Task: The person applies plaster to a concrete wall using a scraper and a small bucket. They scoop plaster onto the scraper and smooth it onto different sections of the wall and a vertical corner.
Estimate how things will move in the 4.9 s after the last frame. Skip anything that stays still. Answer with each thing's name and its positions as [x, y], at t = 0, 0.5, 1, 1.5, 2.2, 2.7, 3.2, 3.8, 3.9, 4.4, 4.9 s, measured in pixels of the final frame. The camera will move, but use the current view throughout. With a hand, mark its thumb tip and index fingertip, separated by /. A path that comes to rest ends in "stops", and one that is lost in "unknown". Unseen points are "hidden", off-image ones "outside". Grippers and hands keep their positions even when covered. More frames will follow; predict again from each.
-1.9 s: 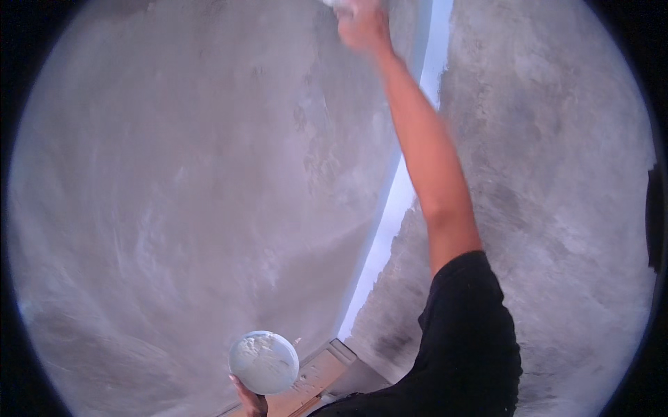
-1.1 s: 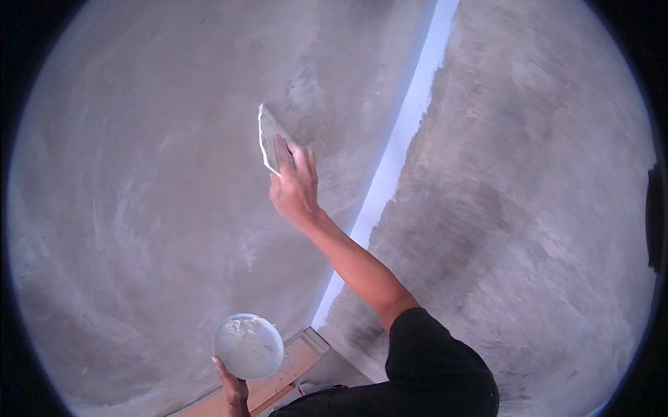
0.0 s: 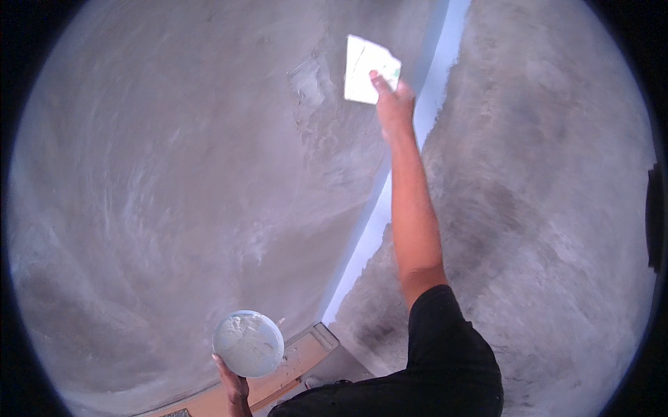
small round plaster bucket: [248, 343] [244, 343] [248, 331] [257, 353] [259, 351] [257, 350] [254, 335] [243, 343] stops
flat white scraper: [369, 70] [330, 173] [300, 260] [292, 342] [280, 332] [279, 339] [279, 258] [254, 184] [233, 192] [217, 173] [210, 152]
left hand: [213, 357]/[226, 345] [210, 355]/[223, 342] [214, 345]/[225, 334] [231, 368]/[239, 360] [232, 364]/[244, 360] [241, 371]/[233, 362] [218, 352]/[229, 335] [212, 360]/[222, 345] stops
right hand: [369, 74]/[368, 78] [351, 36]/[342, 22] [306, 272]/[304, 262] [294, 340]/[296, 338] [282, 329]/[283, 329] [285, 332]/[280, 331] [288, 267]/[280, 259] [244, 213]/[254, 187] [235, 214]/[246, 187] [212, 199]/[217, 170] [206, 181]/[208, 151]

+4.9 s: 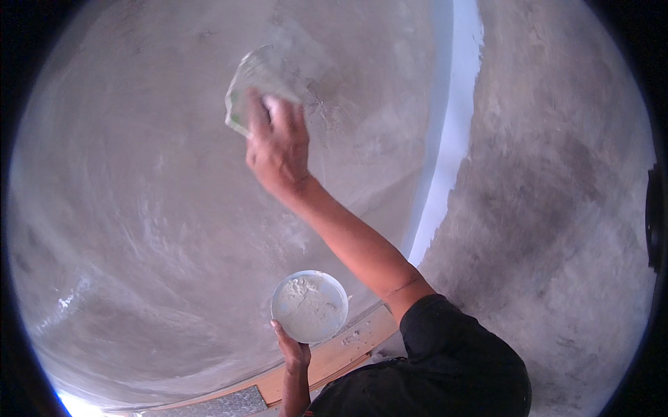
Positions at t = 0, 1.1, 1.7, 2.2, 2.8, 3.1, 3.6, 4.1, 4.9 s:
flat white scraper: [259, 95] [208, 66] [182, 84] outside outside [257, 5] [290, 22] [293, 79] [299, 146]
right hand: [260, 126]/[255, 93] [221, 94]/[203, 67] [210, 86]/[183, 67] outside unknown

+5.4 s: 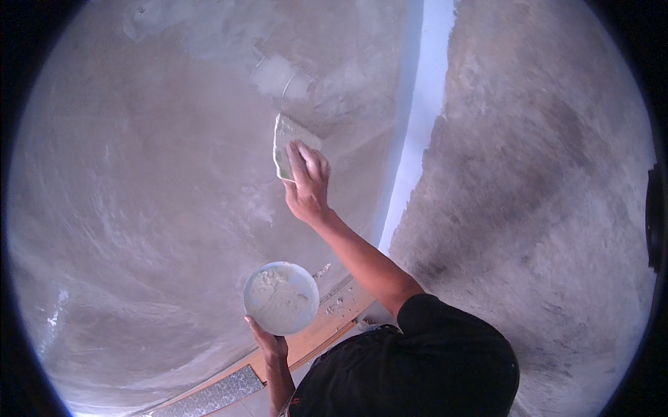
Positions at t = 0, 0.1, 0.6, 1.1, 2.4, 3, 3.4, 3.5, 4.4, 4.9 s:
flat white scraper: [293, 146] [305, 138] [337, 144] [240, 125] [217, 99] [161, 70] [219, 110] [238, 123] [314, 179] [275, 217]
right hand: [290, 169]/[296, 140] [298, 163]/[309, 133] [323, 160]/[333, 143] [245, 153]/[245, 116] [236, 131]/[224, 99] [186, 82]/[160, 58] unknown

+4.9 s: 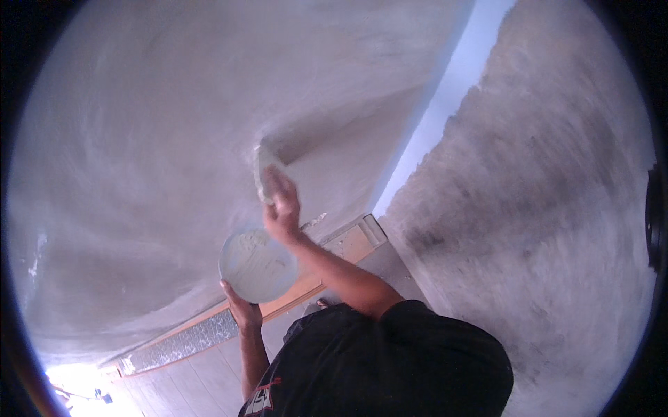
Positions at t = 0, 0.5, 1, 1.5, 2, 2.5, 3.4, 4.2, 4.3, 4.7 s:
small round plaster bucket: [258, 265] [261, 266] [279, 262] [276, 274] [279, 279] [282, 277] [252, 270] stops
flat white scraper: [265, 172] [306, 208] [329, 268] [318, 263] [316, 254] [310, 263] [309, 28] outside outside outside
left hand: [223, 283]/[233, 269] [224, 284]/[237, 267] [237, 278]/[254, 264] [241, 305]/[250, 284] [229, 316]/[246, 292] [240, 314]/[248, 291] [196, 296]/[215, 272] stops
right hand: [266, 194]/[270, 171] [311, 214]/[311, 209] [334, 267]/[337, 264] [324, 257]/[329, 257] [323, 246]/[327, 247] [328, 247]/[322, 247] [306, 57]/[307, 44] [303, 39]/[314, 2] [316, 34]/[329, 1] outside

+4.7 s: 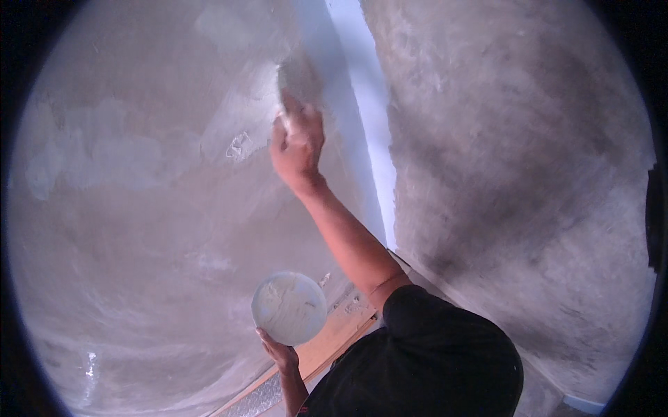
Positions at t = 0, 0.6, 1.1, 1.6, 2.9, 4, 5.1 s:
flat white scraper: [292, 87] [270, 67] [257, 40] [283, 81] [247, 75] [258, 109] [253, 87]
right hand: [282, 121]/[285, 99] [269, 100]/[274, 65] [252, 75]/[255, 38] [280, 117]/[280, 85] [253, 103]/[253, 61] [281, 136]/[253, 110] [247, 125]/[242, 90]

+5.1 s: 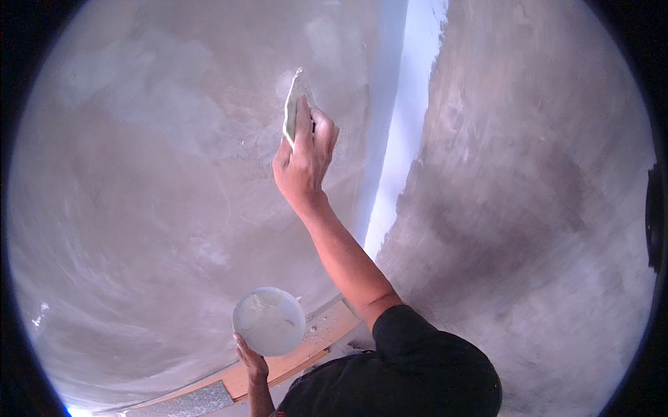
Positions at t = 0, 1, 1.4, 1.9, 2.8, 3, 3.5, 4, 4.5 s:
flat white scraper: [296, 107] [329, 119] [258, 105] [324, 86] [225, 155] [235, 130] [275, 93] [187, 174] [244, 122]
left hand: [235, 336]/[246, 324] [235, 335]/[247, 324] [234, 334]/[247, 323] [237, 336]/[247, 324] [241, 331]/[253, 320] [241, 330]/[253, 319] [239, 332]/[249, 320] [249, 335]/[249, 323] [240, 332]/[251, 321]
right hand: [278, 142]/[287, 107] [311, 139]/[322, 127] [263, 146]/[257, 108] [321, 122]/[317, 88] [239, 178]/[225, 148] [248, 167]/[228, 138] [269, 126]/[282, 89] [218, 185]/[185, 158] [274, 140]/[240, 131]

